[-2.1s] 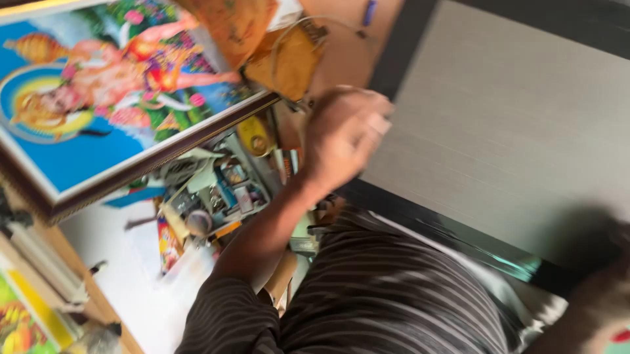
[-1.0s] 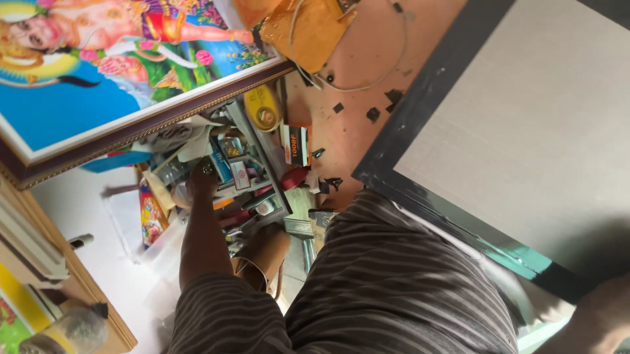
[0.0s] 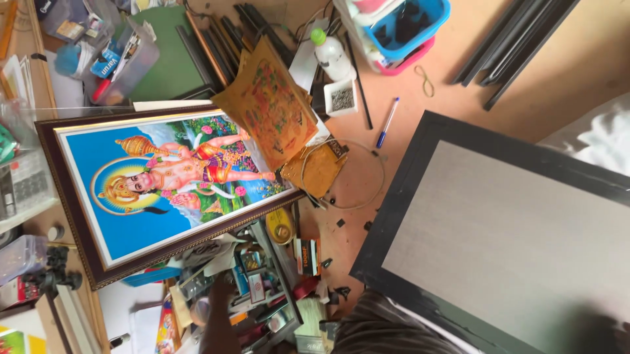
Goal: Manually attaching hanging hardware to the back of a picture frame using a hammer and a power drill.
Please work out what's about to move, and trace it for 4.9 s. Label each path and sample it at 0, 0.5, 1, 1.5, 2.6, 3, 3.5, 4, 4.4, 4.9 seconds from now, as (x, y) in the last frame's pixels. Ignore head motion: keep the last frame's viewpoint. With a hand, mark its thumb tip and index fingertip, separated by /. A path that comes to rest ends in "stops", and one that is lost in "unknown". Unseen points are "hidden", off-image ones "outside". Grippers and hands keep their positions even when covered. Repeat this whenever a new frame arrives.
black picture frame with grey backing: hidden (546, 264) outside outside outside outside outside (596, 246) (606, 258) (619, 259)
metal ring hanger: hidden hidden (409, 231) (602, 320) (585, 311) (593, 320) (594, 327) outside outside outside
left hand: (238, 282)/(228, 270) (231, 301)/(219, 290) (399, 233)/(402, 218) (594, 323)/(606, 316) (580, 303)/(587, 304) (580, 312)/(589, 308) (574, 327)/(580, 316) (575, 216)/(608, 166) (587, 214)/(605, 147) (586, 208)/(606, 152)

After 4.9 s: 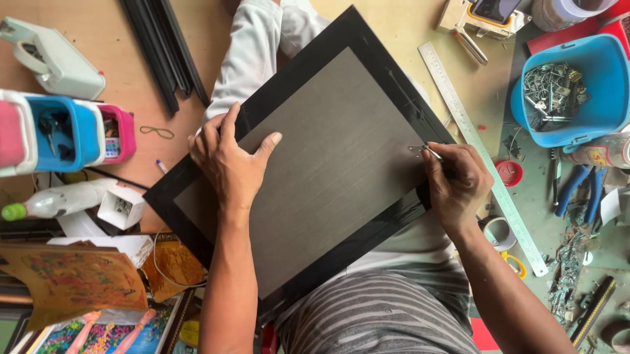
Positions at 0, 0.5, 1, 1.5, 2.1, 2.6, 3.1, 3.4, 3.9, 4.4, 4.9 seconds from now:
black picture frame with grey backing: (303, 167) (312, 154) (314, 119) (305, 122) (312, 119) (317, 119) (315, 117) (318, 115) (316, 115) (315, 121) (311, 137)
metal ring hanger: (423, 150) (431, 154) (419, 103) (417, 106) (416, 107) (418, 108) (420, 104) stops
left hand: (280, 138)/(237, 105) (422, 91)/(427, 61) (414, 91)/(409, 81) (410, 103)/(409, 82) (411, 107)/(411, 83) (412, 107)/(410, 85) (412, 109)/(418, 81) (412, 108)/(422, 92) (414, 108)/(419, 100) (411, 112)/(418, 103) (408, 111)/(408, 109)
right hand: (427, 152)/(434, 146) (437, 148)/(439, 148) (426, 99)/(432, 97) (421, 106)/(423, 105) (421, 108)/(426, 110) (421, 109)/(426, 110) (456, 103)/(455, 100) (452, 103)/(461, 95) (426, 113)/(430, 113) (416, 116)/(421, 114) (416, 116)/(416, 103)

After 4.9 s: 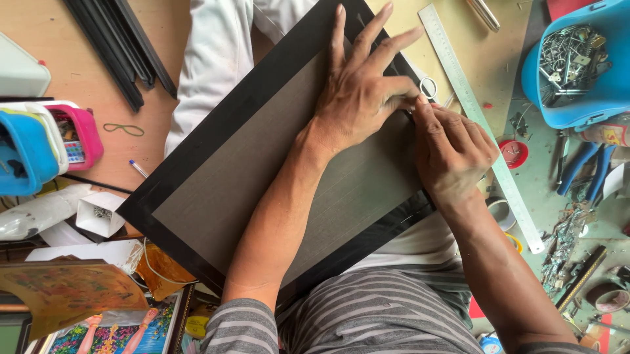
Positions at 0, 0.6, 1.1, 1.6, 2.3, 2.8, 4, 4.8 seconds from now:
black picture frame with grey backing: (295, 152) (285, 158) (286, 159) (295, 161) (311, 151) (303, 158) (306, 157) (290, 162)
long steel ruler: (476, 120) (476, 120) (476, 120) (476, 120) (476, 120) (477, 123) (400, 46) (400, 46)
wooden-handled hammer: hidden hidden hidden (460, 256) (460, 256) (460, 256) (460, 256) (493, 260)
grey-brown rag: hidden hidden hidden hidden (468, 257) (471, 317) stops
left hand: (410, 101)/(410, 100) (410, 106)/(401, 104) (409, 107)/(402, 106) (408, 111)/(404, 108) (407, 106)/(405, 106) (402, 109)/(402, 105) (401, 112)/(399, 105) (405, 113)/(400, 112)
right hand: (420, 112)/(420, 99) (418, 115)/(415, 94) (425, 118)/(424, 98) (450, 199)/(454, 196) (463, 274)/(455, 273) (510, 229)/(528, 212) (484, 182)/(490, 183) (478, 230)/(484, 230)

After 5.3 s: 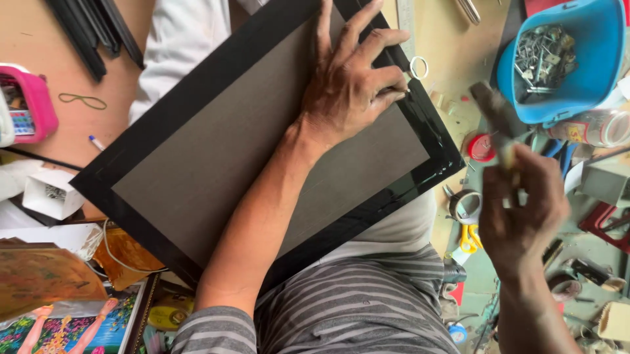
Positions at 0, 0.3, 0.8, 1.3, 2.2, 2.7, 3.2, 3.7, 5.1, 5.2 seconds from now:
black picture frame with grey backing: (271, 143) (271, 142) (270, 150) (275, 139) (272, 143) (264, 144) (266, 143) (277, 136) (294, 140) (298, 139)
metal ring hanger: (414, 71) (414, 72) (411, 76) (414, 61) (411, 73) (410, 82) (410, 80) (416, 83) (423, 80) (424, 80)
wooden-handled hammer: (505, 148) (495, 143) (453, 123) (556, 141) (459, 159) hidden hidden hidden (444, 190) (444, 190)
left hand: (402, 94)/(394, 94) (398, 94)/(393, 94) (396, 99)/(392, 99) (394, 96)/(389, 95) (399, 97)/(396, 97) (394, 105)/(394, 105) (402, 92)/(412, 84) (402, 89)/(419, 77) (407, 89)/(424, 81) (409, 88)/(426, 81)
right hand: (489, 167)/(501, 154) (476, 173)/(477, 157) (478, 147)/(482, 128) (481, 163)/(475, 161) (456, 175)/(460, 166) (480, 141)/(478, 131) (405, 111)/(413, 104) (406, 104)/(413, 100) (510, 139)/(511, 142) (487, 157)/(492, 157)

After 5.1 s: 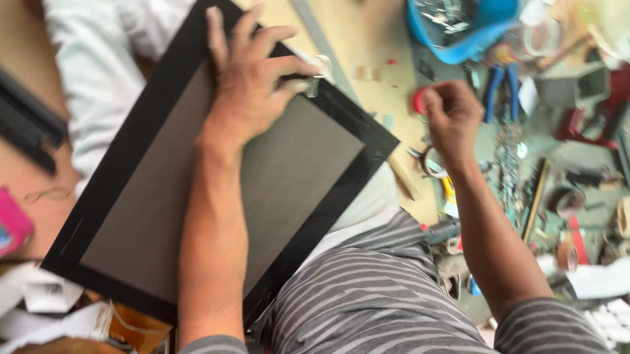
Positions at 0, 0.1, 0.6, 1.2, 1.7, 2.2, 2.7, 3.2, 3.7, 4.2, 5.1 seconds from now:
black picture frame with grey backing: (222, 172) (223, 171) (238, 175) (262, 186) (272, 188) (283, 184) (273, 186) (247, 186) (233, 177) (208, 180) (201, 172)
metal ring hanger: (316, 77) (316, 76) (324, 75) (326, 73) (328, 71) (336, 70) (328, 70) (311, 73) (315, 79) (305, 83) (305, 79)
black and gold moulding strip: (535, 200) (535, 200) (535, 200) (535, 200) (561, 195) outside (555, 223) stops
left hand: (306, 89)/(315, 77) (307, 88)/(317, 77) (313, 88)/(323, 77) (318, 89)/(323, 76) (322, 88)/(327, 74) (330, 85)/(333, 72) (319, 87)/(324, 73) (304, 88)/(308, 76) (302, 93)/(312, 77) (300, 93)/(304, 83) (300, 92)/(304, 81)
right hand: (431, 95)/(433, 97) (426, 116)/(430, 115) (475, 136)/(479, 138) (581, 193)/(584, 192) (540, 186)/(564, 180) (558, 209)/(561, 209) (538, 179)/(545, 181) (541, 173)/(543, 175) (486, 105)/(492, 103) (336, 105)/(338, 103) (301, 104)/(297, 95)

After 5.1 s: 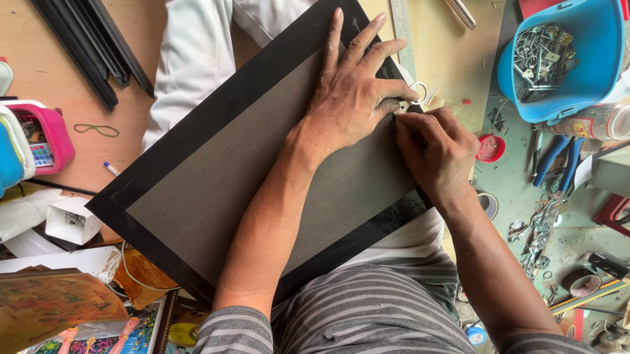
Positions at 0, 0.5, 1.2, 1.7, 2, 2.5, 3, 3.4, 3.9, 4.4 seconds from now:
wooden-handled hammer: (458, 206) (458, 206) (458, 206) (458, 206) (452, 201) (507, 152) (486, 156) (464, 164) (499, 171) (459, 180)
right hand: (401, 122)/(404, 113) (399, 123)/(404, 118) (398, 122)/(407, 121) (480, 143)/(481, 142) (440, 213)/(444, 197) (486, 183)/(483, 191) (474, 189)/(473, 174) (486, 192)/(488, 176) (506, 191)/(502, 175) (456, 192)/(465, 186)

